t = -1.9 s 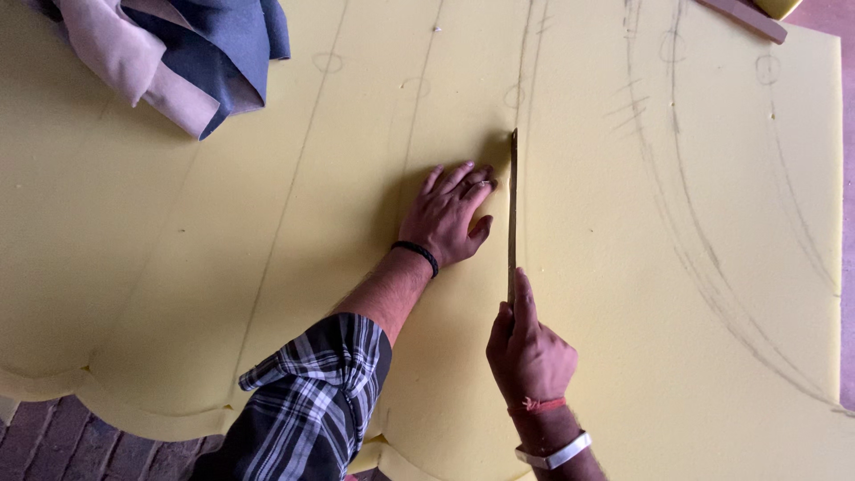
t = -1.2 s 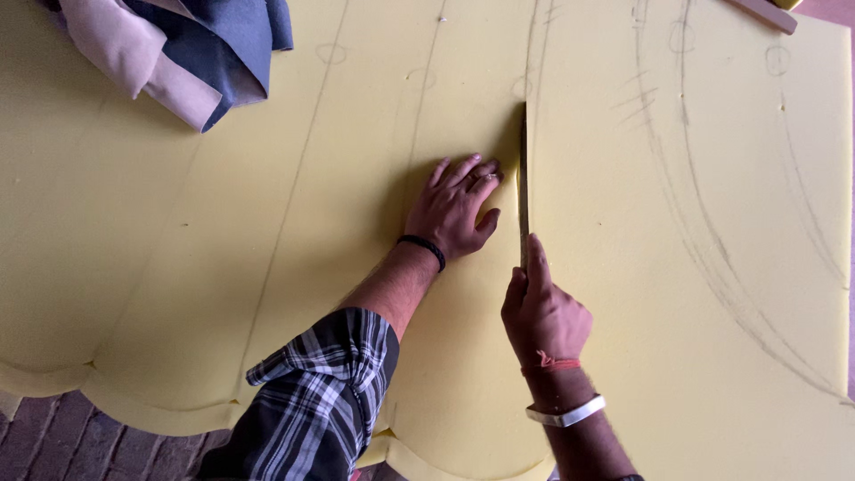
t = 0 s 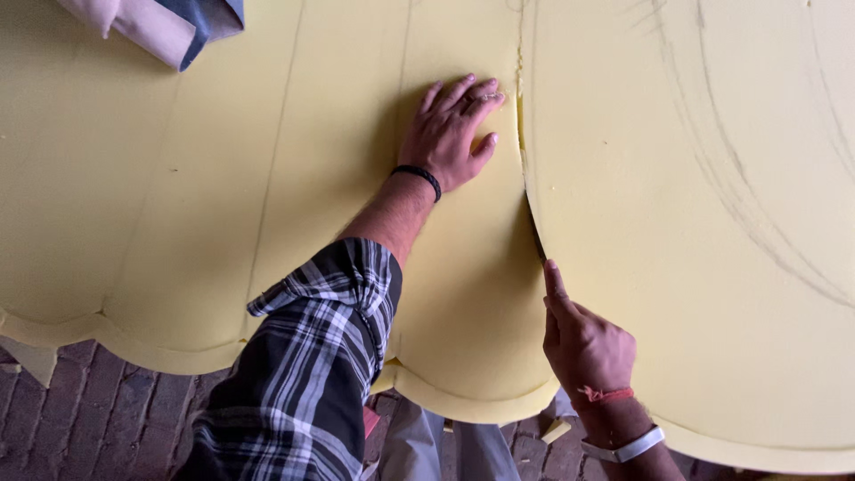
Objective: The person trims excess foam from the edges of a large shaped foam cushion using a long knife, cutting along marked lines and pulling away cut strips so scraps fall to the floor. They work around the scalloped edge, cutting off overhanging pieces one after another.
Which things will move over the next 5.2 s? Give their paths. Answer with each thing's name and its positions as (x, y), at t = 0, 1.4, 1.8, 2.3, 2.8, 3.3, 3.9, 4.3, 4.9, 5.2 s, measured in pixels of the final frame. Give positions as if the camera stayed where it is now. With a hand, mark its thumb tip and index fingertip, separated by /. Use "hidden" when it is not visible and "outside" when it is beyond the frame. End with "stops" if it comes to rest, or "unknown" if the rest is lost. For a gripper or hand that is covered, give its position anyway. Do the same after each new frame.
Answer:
long metal knife blade: (538, 243) (643, 348) (647, 195) stops
small yellow foam chunk: hidden hidden hidden hidden hidden hidden hidden hidden (552, 184) (550, 233)
left hand: (491, 135)/(498, 96) (463, 175)/(456, 135) (452, 187)/(457, 152) (452, 193)/(457, 163) (449, 194)/(454, 160) (450, 196)/(456, 163) (446, 198)/(453, 164) (446, 197)/(453, 162) (441, 196)/(451, 164) (436, 198)/(449, 169)
right hand: (551, 305)/(548, 265) (646, 400)/(653, 387) (574, 252)/(596, 213) (510, 178)/(531, 139) (515, 124)/(526, 118) (520, 119)/(532, 98) (510, 108)/(511, 106) (539, 83)/(544, 88) (549, 188)/(552, 174) (640, 330)/(664, 309)

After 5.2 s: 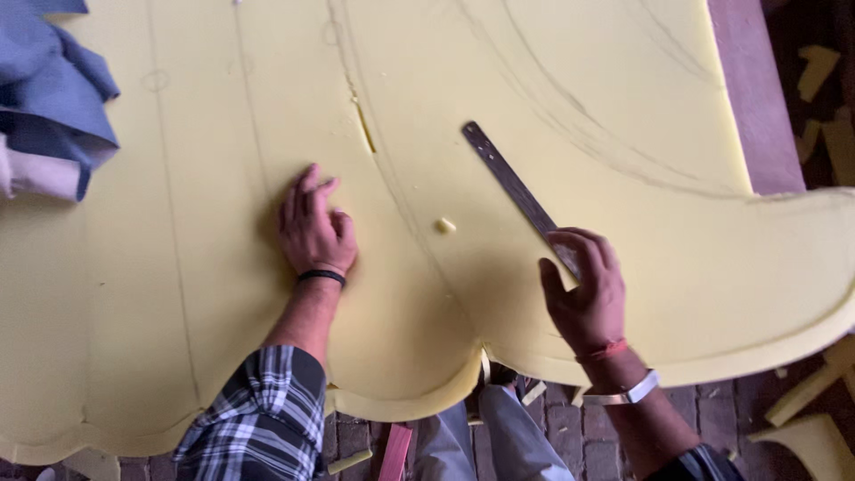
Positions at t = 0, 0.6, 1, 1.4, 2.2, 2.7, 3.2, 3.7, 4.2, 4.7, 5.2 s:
long metal knife blade: (524, 200) (536, 219) (520, 205) (338, 261) outside outside outside outside outside outside outside
left hand: (332, 210)/(330, 182) (360, 210)/(326, 176) (432, 370)/(398, 316) outside outside outside outside outside outside outside outside
right hand: (539, 264)/(549, 237) (598, 298)/(608, 290) (581, 295)/(566, 266) (424, 348)/(408, 334) outside outside outside outside outside outside outside

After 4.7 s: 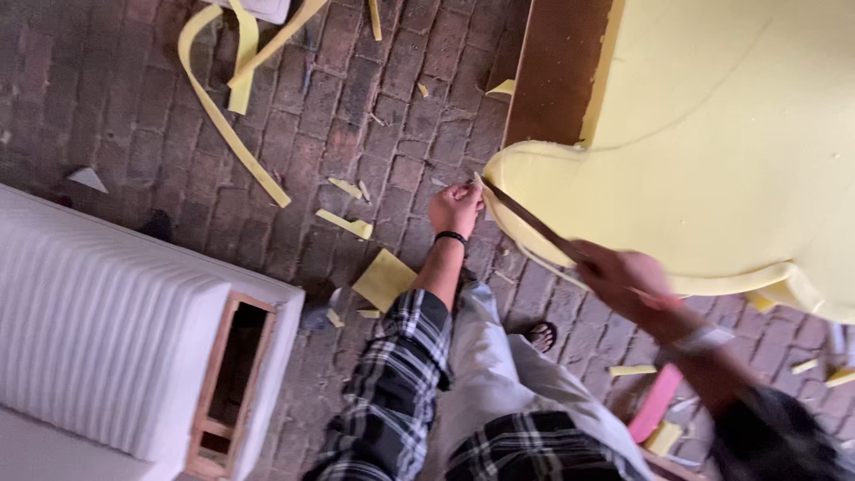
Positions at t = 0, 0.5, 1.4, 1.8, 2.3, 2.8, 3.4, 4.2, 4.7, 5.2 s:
long metal knife blade: (537, 224) (568, 241) (587, 220) (594, 222) (629, 221) (648, 220) (613, 216) (663, 215) (672, 219) (700, 200)
long yellow foam strip: (481, 187) (479, 205) (469, 194) (467, 212) (484, 249) (501, 270) (539, 235) (582, 261) (597, 273) (613, 275)
left hand: (478, 180)/(479, 186) (460, 195)/(462, 200) (503, 215)/(502, 218) (495, 220)/(496, 223) (489, 245)/(490, 246) (493, 267)/(492, 265) (581, 230)/(581, 234) (567, 264)/(562, 262) (574, 296)/(571, 294) (578, 315)/(576, 314)
right hand: (579, 268)/(573, 245) (614, 275)/(604, 251) (635, 232)/(610, 213) (645, 229)/(622, 212) (675, 227)/(650, 210) (706, 226)/(678, 206) (687, 214)/(661, 196) (735, 203)/(703, 190) (748, 194)/(717, 187) (777, 169)/(736, 167)

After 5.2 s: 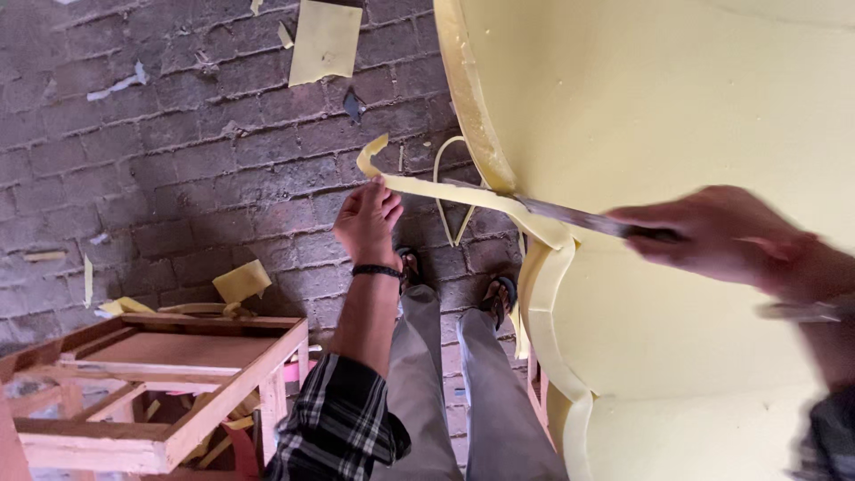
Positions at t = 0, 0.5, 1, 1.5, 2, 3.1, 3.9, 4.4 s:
long metal knife blade: (574, 218) (647, 249) (654, 275) (629, 269) (660, 318) (620, 383) (652, 392) (667, 393)
long yellow foam strip: (444, 191) (440, 215) (469, 218) (541, 253) (493, 244) stops
long yellow foam strip: hidden hidden hidden hidden (543, 264) (511, 277) (496, 312) (526, 308)
left hand: (377, 181)/(380, 186) (366, 204)/(368, 208) (524, 253)/(515, 252) (545, 260)/(533, 261) (538, 262)/(531, 262) (491, 256)/(490, 260) (447, 294)/(450, 296) (552, 357)/(541, 352)
right hand: (652, 254)/(632, 225) (695, 275)/(669, 251) (706, 309)/(685, 283) (702, 320)/(687, 295) (700, 354)/(690, 333) (651, 417)/(645, 389) (689, 432)/(672, 393) (698, 424)/(680, 387)

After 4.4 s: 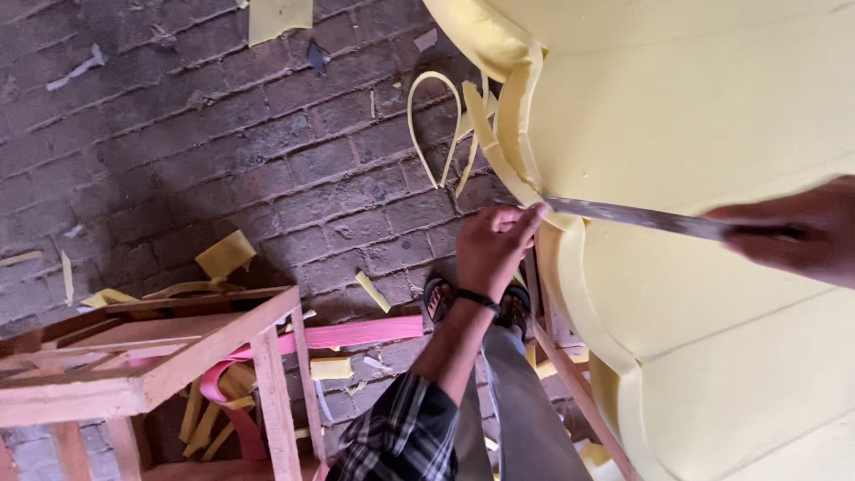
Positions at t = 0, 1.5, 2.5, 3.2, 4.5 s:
long metal knife blade: (661, 222) (638, 281) (604, 306) (654, 334) (664, 414)
long yellow foam strip: (500, 163) (451, 214) (516, 243) (507, 274) (563, 316)
left hand: (533, 206)/(523, 216) (477, 227)/(477, 230) (561, 298)/(553, 301) (534, 301)/(531, 304) (589, 369)/(582, 368)
right hand: (697, 240)/(674, 215) (697, 313)/(681, 292) (691, 347)/(670, 319) (721, 368)/(705, 338) (722, 473)/(709, 444)

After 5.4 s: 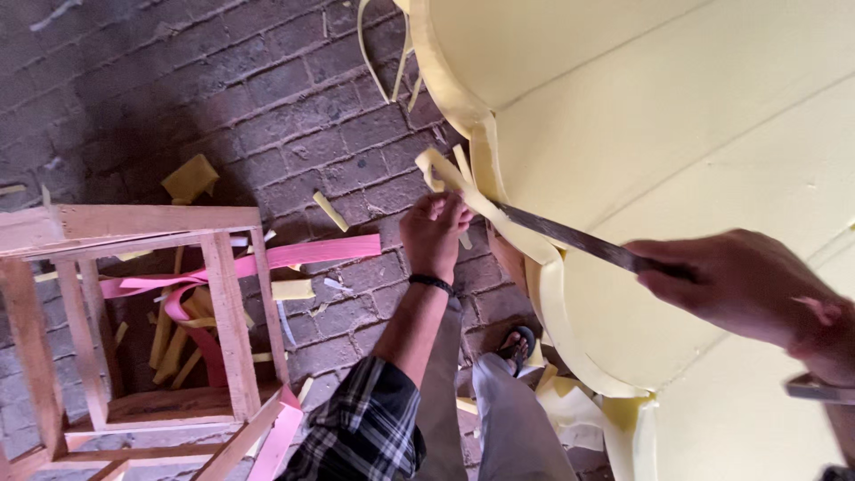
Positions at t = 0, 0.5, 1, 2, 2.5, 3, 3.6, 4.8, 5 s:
long metal knife blade: (581, 240) (595, 243) (592, 246) (582, 236) (573, 225) (569, 221) (591, 245) (601, 313) (611, 325)
long yellow foam strip: (461, 186) (456, 213) (460, 227) hidden hidden hidden hidden hidden hidden
short yellow foam strip: hidden hidden hidden hidden hidden hidden (527, 237) (515, 257) (512, 264)
left hand: (458, 194)/(460, 200) (440, 208)/(443, 212) (429, 222)/(430, 223) (526, 232)/(517, 233) (526, 232)/(518, 237) (527, 232)/(519, 237) (525, 240)/(520, 242) (505, 246)/(505, 246) (495, 252)/(496, 254)
right hand: (624, 266)/(612, 242) (639, 270)/(622, 239) (656, 274)/(636, 248) (646, 256)/(632, 228) (631, 243)/(616, 215) (633, 236)/(616, 209) (636, 259)/(625, 235) (635, 328)/(625, 313) (658, 351)/(646, 333)

